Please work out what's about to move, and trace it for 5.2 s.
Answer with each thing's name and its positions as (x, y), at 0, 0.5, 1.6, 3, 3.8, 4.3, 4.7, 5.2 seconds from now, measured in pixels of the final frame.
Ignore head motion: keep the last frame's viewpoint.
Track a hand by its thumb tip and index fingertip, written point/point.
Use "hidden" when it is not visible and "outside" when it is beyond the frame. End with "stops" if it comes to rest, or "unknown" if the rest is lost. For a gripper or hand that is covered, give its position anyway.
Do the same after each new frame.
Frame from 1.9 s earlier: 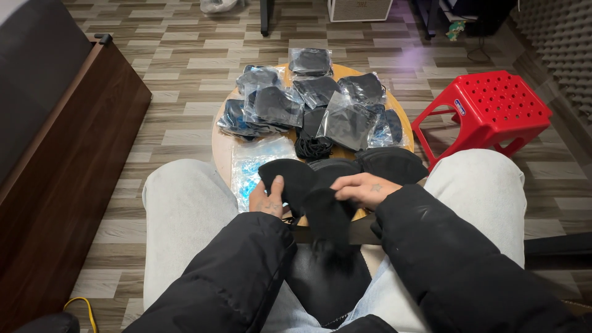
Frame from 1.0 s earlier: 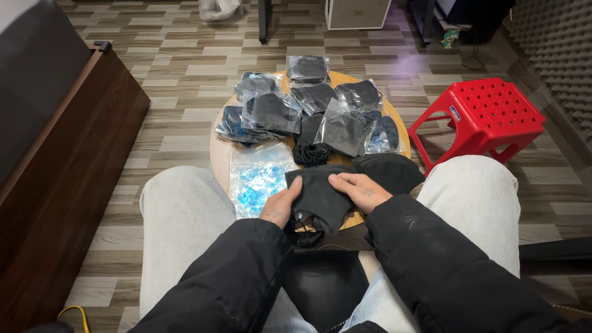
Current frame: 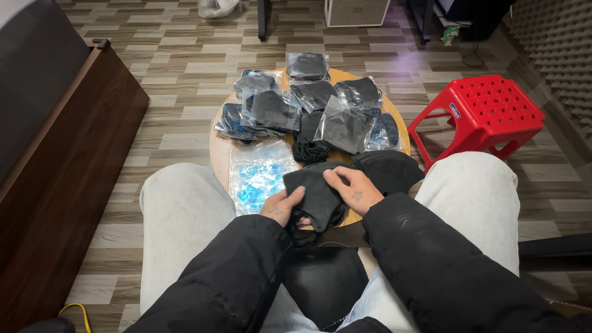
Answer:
stack of black face masks: (314, 195) (296, 191) (299, 192) (312, 194) (317, 194) (318, 196) (327, 183) (333, 179)
black face mask: hidden (335, 180) (334, 182) (319, 194) hidden hidden hidden hidden
left hand: (309, 187)/(305, 190) (288, 181)/(273, 185) (295, 183)/(278, 185) (307, 181)/(301, 179) (284, 162)/(297, 154) (282, 158)/(303, 159) (302, 185)/(297, 178) (282, 191)/(267, 189)
right hand: (324, 171)/(324, 184) (333, 206)/(332, 189) (333, 203)/(330, 199) (332, 184)/(337, 183) (322, 173)/(316, 182) (323, 173)/(326, 185) (334, 161)/(337, 169) (335, 167)/(342, 167)

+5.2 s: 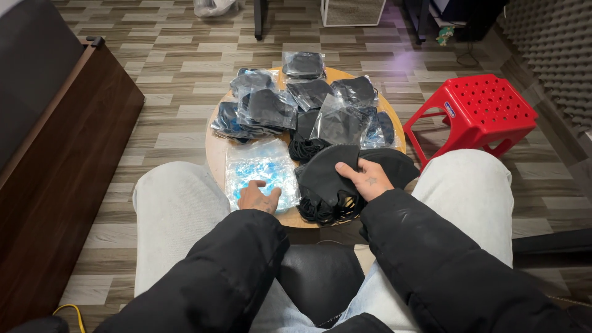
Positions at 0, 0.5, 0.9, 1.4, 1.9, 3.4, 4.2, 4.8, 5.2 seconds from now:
stack of black face masks: (328, 177) (329, 177) (328, 176) (330, 177) (330, 177) (342, 175) (332, 174) (318, 175) (290, 150)
clear plastic bag: (261, 172) (261, 172) (263, 174) (267, 173) (269, 183) (317, 190) (322, 181) (322, 181) (288, 151)
left hand: (278, 190)/(263, 187) (269, 194)/(254, 190) (264, 207)/(257, 195) (256, 184)/(251, 176) (265, 176)/(256, 182) (326, 177)/(321, 170) (308, 168)/(300, 155) (328, 174)/(318, 167) (284, 145)/(274, 143)
right hand: (331, 165)/(337, 165) (332, 165)/(338, 164) (332, 166)/(339, 163) (334, 165)/(339, 164) (332, 166)/(339, 166) (338, 177)/(337, 172) (344, 175)/(347, 169) (332, 169)/(337, 166) (379, 140)/(383, 139)

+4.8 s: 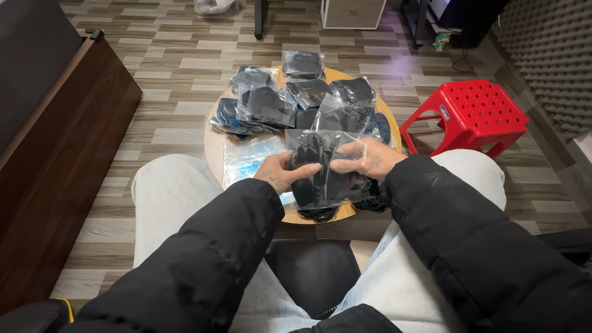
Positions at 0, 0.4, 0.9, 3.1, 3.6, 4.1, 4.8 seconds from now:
stack of black face masks: (317, 170) (290, 146) (326, 139) hidden hidden hidden hidden
clear plastic bag: (326, 169) (295, 139) (325, 128) hidden hidden hidden hidden
left hand: (327, 169)/(318, 163) (285, 140)/(274, 139) (313, 137)/(304, 142) (306, 198)/(302, 192) (305, 198)/(302, 192) (302, 202)/(300, 196) (301, 211)/(299, 205)
right hand: (331, 165)/(336, 162) (377, 138)/(381, 138) (344, 161)/(345, 165) unknown

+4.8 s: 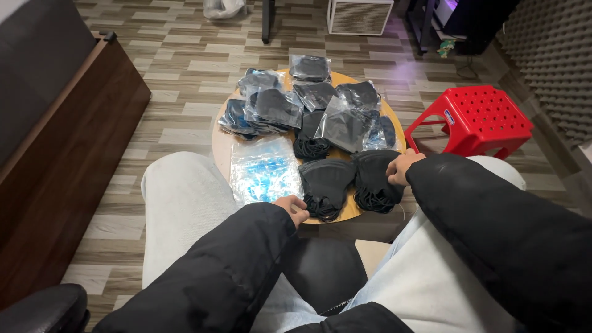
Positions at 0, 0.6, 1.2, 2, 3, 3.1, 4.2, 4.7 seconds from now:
bunch of black face masks: (377, 172) (378, 170) (397, 164) (316, 195) (318, 198) (318, 197) (337, 200) (341, 192)
black face mask: hidden hidden hidden (379, 171) (379, 171) (379, 170) (333, 198) hidden
left hand: (307, 213)/(305, 206) (310, 212)/(308, 206) (312, 204)/(311, 198) (308, 184)/(301, 184) (314, 187)/(308, 190) (314, 186)/(307, 190) (327, 167)/(317, 179) (315, 164)/(319, 158)
right hand: (388, 181)/(389, 176) (396, 169)/(397, 162) (413, 147)/(411, 146) (377, 179)/(375, 176) (399, 170)/(399, 161) (401, 164)/(399, 156) (345, 181)/(346, 177) (348, 174)/(342, 183)

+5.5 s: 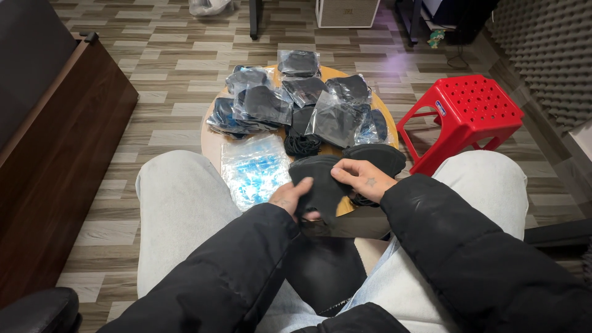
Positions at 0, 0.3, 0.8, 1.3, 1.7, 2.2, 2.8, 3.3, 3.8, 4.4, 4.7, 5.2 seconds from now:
bunch of black face masks: (318, 188) (296, 186) (300, 187) (301, 187) (302, 188) (307, 190) (321, 192) (325, 188) (325, 189) (306, 191) stops
black face mask: hidden (372, 164) (372, 164) (372, 165) (366, 171) (319, 194) hidden hidden hidden hidden hidden hidden
left hand: (311, 177)/(305, 182) (284, 177)/(276, 183) (289, 178)/(280, 184) (296, 177)/(284, 181) (295, 176)/(285, 181) (297, 172)/(294, 176) (307, 165)/(301, 180) (292, 154)/(308, 151) (305, 157)/(317, 164) (300, 178)/(289, 182) stops
right hand: (332, 171)/(332, 177) (363, 180)/(366, 170) (364, 187)/(371, 171) (371, 178)/(372, 170) (381, 164)/(382, 156) (337, 185)/(336, 180) (334, 179)/(336, 173) (332, 168)/(327, 176) (335, 163)/(330, 177) (369, 176)/(379, 160) (366, 182)/(376, 169) (367, 178)/(376, 170)

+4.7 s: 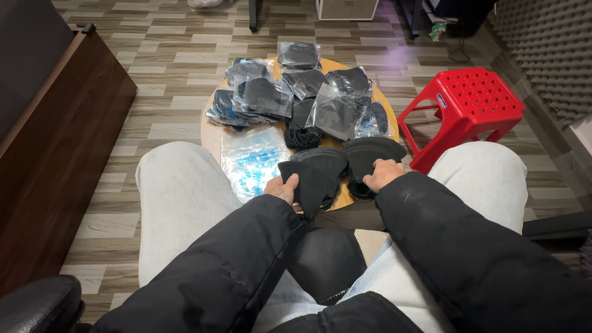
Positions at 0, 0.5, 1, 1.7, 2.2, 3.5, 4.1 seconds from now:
bunch of black face masks: (307, 184) (308, 185) (308, 186) (298, 180) (313, 180) (322, 181) (303, 183)
black face mask: (373, 158) (373, 158) (370, 162) (359, 162) (319, 178) hidden hidden
left hand: (302, 172)/(292, 176) (301, 173)/(292, 176) (300, 174)/(291, 178) (288, 171)/(279, 177) (308, 165)/(304, 165) (291, 145)/(304, 147) (297, 171)/(289, 178)
right hand: (367, 177)/(377, 164) (368, 173)/(377, 165) (383, 167)/(395, 167) (384, 149)/(384, 146) (341, 170)/(343, 168) (330, 162)/(328, 174) (365, 166)/(365, 163)

